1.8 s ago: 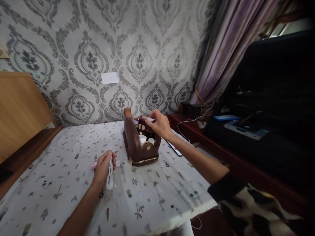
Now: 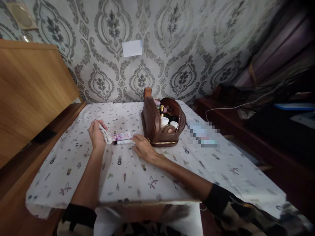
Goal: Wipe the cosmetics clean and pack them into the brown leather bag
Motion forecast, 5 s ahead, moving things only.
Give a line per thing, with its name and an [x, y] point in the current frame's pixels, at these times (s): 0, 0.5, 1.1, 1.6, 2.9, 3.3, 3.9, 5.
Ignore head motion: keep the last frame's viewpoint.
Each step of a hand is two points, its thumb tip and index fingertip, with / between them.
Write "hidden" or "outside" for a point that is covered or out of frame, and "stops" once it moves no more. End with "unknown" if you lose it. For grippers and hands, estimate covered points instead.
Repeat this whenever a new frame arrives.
white wet wipe: [106, 135] [124, 135] [133, 137] [117, 142] [130, 147] [140, 150] [133, 149] [135, 142]
slim white tube with black cap: [124, 142] [129, 145] [134, 144] [127, 140] [131, 134] [138, 130] [132, 134] [140, 133]
left hand: [98, 119]/[103, 122] [127, 133]/[126, 135] [132, 134]/[130, 138] [117, 124]/[118, 127] [127, 126]/[133, 131] [145, 141]/[134, 125] [130, 129]/[127, 125] [138, 136]/[137, 128]
right hand: [134, 147]/[130, 141] [132, 147]/[129, 145] [131, 140]/[135, 143] [132, 140]/[135, 142] [134, 142]/[133, 141] [140, 136]/[137, 138] [134, 140]/[133, 148] [138, 136]/[133, 139]

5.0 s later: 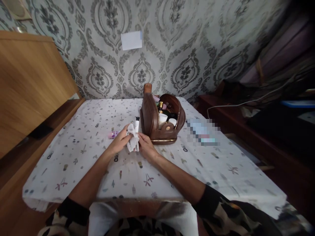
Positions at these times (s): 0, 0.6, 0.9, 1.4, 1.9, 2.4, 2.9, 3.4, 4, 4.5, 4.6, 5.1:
white wet wipe: [131, 139] [120, 134] [116, 132] [116, 132] [117, 131] [113, 134] [114, 139] stops
slim white tube with black cap: [137, 130] [129, 132] [128, 133] [130, 134] [132, 132] [130, 129] [130, 132] [129, 134] [127, 132] stops
left hand: [135, 133]/[135, 125] [124, 127]/[126, 120] [118, 129]/[123, 123] [118, 128]/[120, 127] [119, 128]/[121, 126] [114, 127]/[118, 124] [122, 125]/[124, 123] [120, 124]/[122, 124] [119, 123]/[121, 124] stops
right hand: [134, 132]/[130, 136] [129, 137]/[131, 144] [129, 138]/[130, 143] [134, 133]/[131, 139] [132, 135]/[133, 132] [135, 133]/[134, 132] [132, 135]/[132, 133] [132, 134]/[132, 138] [131, 136]/[132, 140] [131, 137]/[131, 138] [130, 138]/[131, 136] [129, 139]/[131, 140]

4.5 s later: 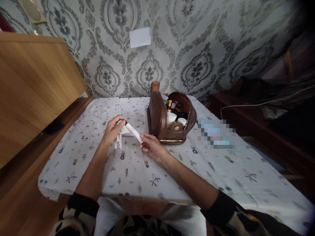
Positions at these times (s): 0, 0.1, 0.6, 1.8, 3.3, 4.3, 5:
slim white tube with black cap: [134, 132] [133, 131] [133, 132] [136, 131] [135, 132] [135, 130] [140, 130]
left hand: [125, 121]/[127, 122] [125, 121]/[127, 122] [125, 121]/[127, 122] [128, 123]/[130, 121] [126, 120]/[121, 128] [127, 122]/[126, 126] [129, 126]/[128, 126]
right hand: [139, 136]/[138, 137] [138, 137]/[138, 135] [137, 138]/[138, 139] [141, 133]/[139, 137] [139, 134]/[140, 138] [141, 133]/[140, 137] [142, 130]/[143, 132]

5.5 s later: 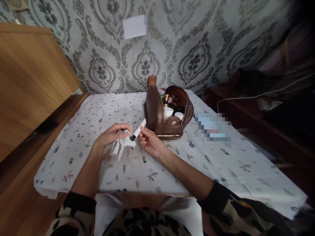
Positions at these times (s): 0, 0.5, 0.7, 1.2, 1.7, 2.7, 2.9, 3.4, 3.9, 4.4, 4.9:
white wet wipe: [121, 145] [128, 140] [132, 138] [131, 135] [124, 133] [125, 131] [122, 131] [130, 134] [122, 127] [120, 130] [124, 131]
slim white tube with black cap: [139, 130] [139, 128] [134, 136] [134, 143] [131, 138] [130, 133] [126, 131] [132, 122] [126, 134] [178, 88] [176, 91]
left hand: [131, 135]/[132, 136] [138, 132]/[138, 130] [139, 129]/[138, 128] [136, 124]/[135, 127] [126, 120]/[126, 123] [128, 119]/[127, 120] [122, 116]/[123, 118] [137, 130]/[130, 116] [120, 115]/[117, 116] [119, 115]/[117, 116] [123, 116]/[121, 117]
right hand: [139, 127]/[140, 130] [137, 130]/[138, 133] [135, 131]/[137, 135] [131, 135]/[132, 141] [131, 144]/[127, 137] [127, 142]/[129, 141] [129, 141]/[128, 139] [132, 136]/[134, 135] [128, 142]/[132, 143] [181, 106]/[181, 109] [181, 98]/[180, 98]

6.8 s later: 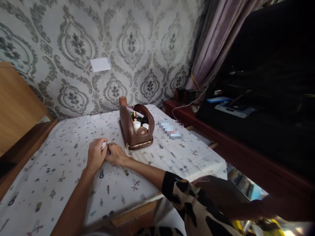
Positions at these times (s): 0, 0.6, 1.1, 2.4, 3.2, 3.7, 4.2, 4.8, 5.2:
white wet wipe: [104, 146] [100, 151] hidden [88, 143] [91, 143] [97, 142] [107, 140] [91, 141] [101, 143]
pink and white cream tube: [108, 148] [105, 146] [116, 139] [102, 154] [104, 154] [108, 149] [110, 149] [105, 145] [109, 140]
right hand: [103, 155]/[104, 151] [105, 151]/[107, 150] [114, 144]/[115, 142] [109, 154]/[107, 151] [105, 161]/[105, 153] [107, 153]/[109, 147] [111, 146]/[110, 150] [109, 151]/[109, 151] [112, 146]/[113, 147]

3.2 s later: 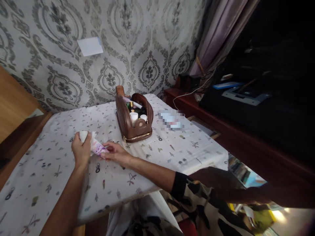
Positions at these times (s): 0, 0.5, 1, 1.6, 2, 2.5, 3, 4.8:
white wet wipe: [86, 137] [92, 136] [101, 134] [84, 135] [94, 138] [88, 133] [82, 133] hidden
pink and white cream tube: [99, 148] [103, 143] [106, 144] [100, 139] [103, 134] [103, 140] [98, 143] [109, 135]
left hand: [89, 134]/[87, 134] [95, 134]/[86, 129] [107, 136]/[103, 134] [90, 131]/[95, 135] [105, 140]/[107, 131] [97, 133]/[98, 133] [86, 130]/[100, 130] unknown
right hand: [99, 156]/[100, 148] [102, 148]/[104, 141] [106, 140]/[106, 144] [103, 146]/[105, 145] [107, 140]/[108, 141] [100, 150]/[103, 150] [100, 149]/[102, 148] [107, 142]/[107, 138]

